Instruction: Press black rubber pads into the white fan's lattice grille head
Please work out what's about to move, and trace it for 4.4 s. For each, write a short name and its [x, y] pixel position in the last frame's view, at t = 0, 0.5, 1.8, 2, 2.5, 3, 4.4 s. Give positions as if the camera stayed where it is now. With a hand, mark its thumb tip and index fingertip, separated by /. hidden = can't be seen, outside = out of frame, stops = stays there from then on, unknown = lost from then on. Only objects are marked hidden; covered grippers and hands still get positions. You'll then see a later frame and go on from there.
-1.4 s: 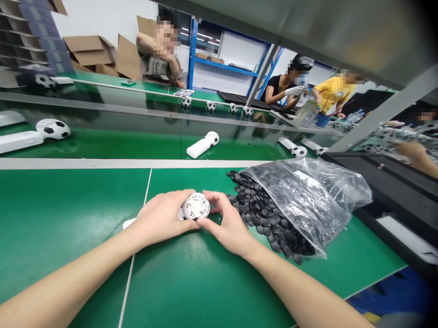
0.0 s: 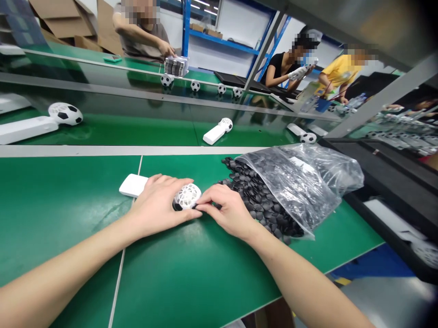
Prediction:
white soccer-ball handheld fan: [177, 194] [177, 196] [183, 190] [182, 191] [183, 191] [185, 190] [196, 191]
left hand: [200, 214]/[193, 183] [197, 216]/[196, 185] [188, 217]/[199, 189] [183, 215]/[196, 188] [180, 216]/[199, 190] [195, 215]/[201, 196] [191, 211]/[193, 194]
right hand: [199, 205]/[198, 208] [191, 212]/[191, 188] [215, 186]/[213, 188] [211, 191]/[208, 188] [205, 202]/[196, 205] [195, 206]/[196, 206] [193, 206]/[193, 208]

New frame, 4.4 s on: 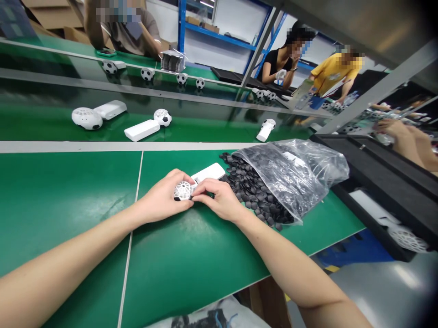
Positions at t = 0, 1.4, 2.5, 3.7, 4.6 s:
white soccer-ball handheld fan: [196, 182] [250, 133] stops
white soccer-ball handheld fan: [98, 114] [156, 180] [182, 191] [184, 190] [186, 191]
left hand: [192, 201]/[193, 186] [151, 200]/[165, 176] [197, 191]/[197, 189] [193, 197]/[194, 174] [185, 198]/[191, 174]
right hand: [193, 196]/[194, 198] [217, 175]/[210, 174] [203, 189]/[193, 188] [197, 197]/[197, 198] [214, 175]/[213, 174]

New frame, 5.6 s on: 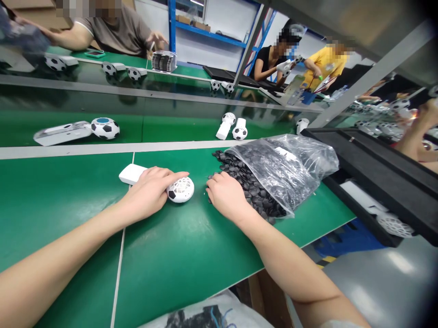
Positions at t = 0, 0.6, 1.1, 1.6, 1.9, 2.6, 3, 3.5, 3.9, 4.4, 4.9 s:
left hand: [164, 188]/[187, 175] [164, 191]/[185, 176] [186, 205]/[184, 179] [188, 204]/[184, 180] [187, 202]/[186, 182] [184, 207]/[193, 184] [174, 208]/[191, 186] [189, 210]/[191, 186] [186, 204]/[190, 188] [186, 206]/[188, 185] [171, 205]/[189, 181]
right hand: [208, 188]/[209, 190] [198, 190]/[190, 196] [182, 201]/[184, 190] [182, 196]/[184, 180] [187, 187]/[186, 178] [212, 179]/[206, 178] [204, 186]/[197, 188] [189, 200]/[186, 201] [183, 202]/[190, 198] [208, 177]/[206, 178] [200, 184]/[196, 183]

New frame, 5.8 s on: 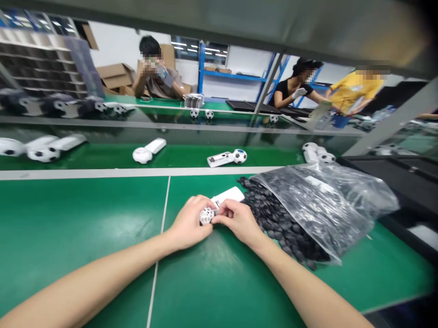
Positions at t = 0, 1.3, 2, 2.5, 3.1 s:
white soccer-ball handheld fan: [216, 208] [216, 155] stops
white soccer-ball handheld fan: [149, 151] [192, 192] [219, 219] stops
left hand: [207, 222]/[216, 210] [181, 208]/[189, 188] [217, 228]/[212, 199] [215, 225]/[214, 201] [205, 225]/[210, 200]
right hand: [211, 215]/[220, 217] [236, 201]/[233, 203] [215, 222]/[211, 226] [213, 222]/[214, 202] [234, 197]/[233, 197]

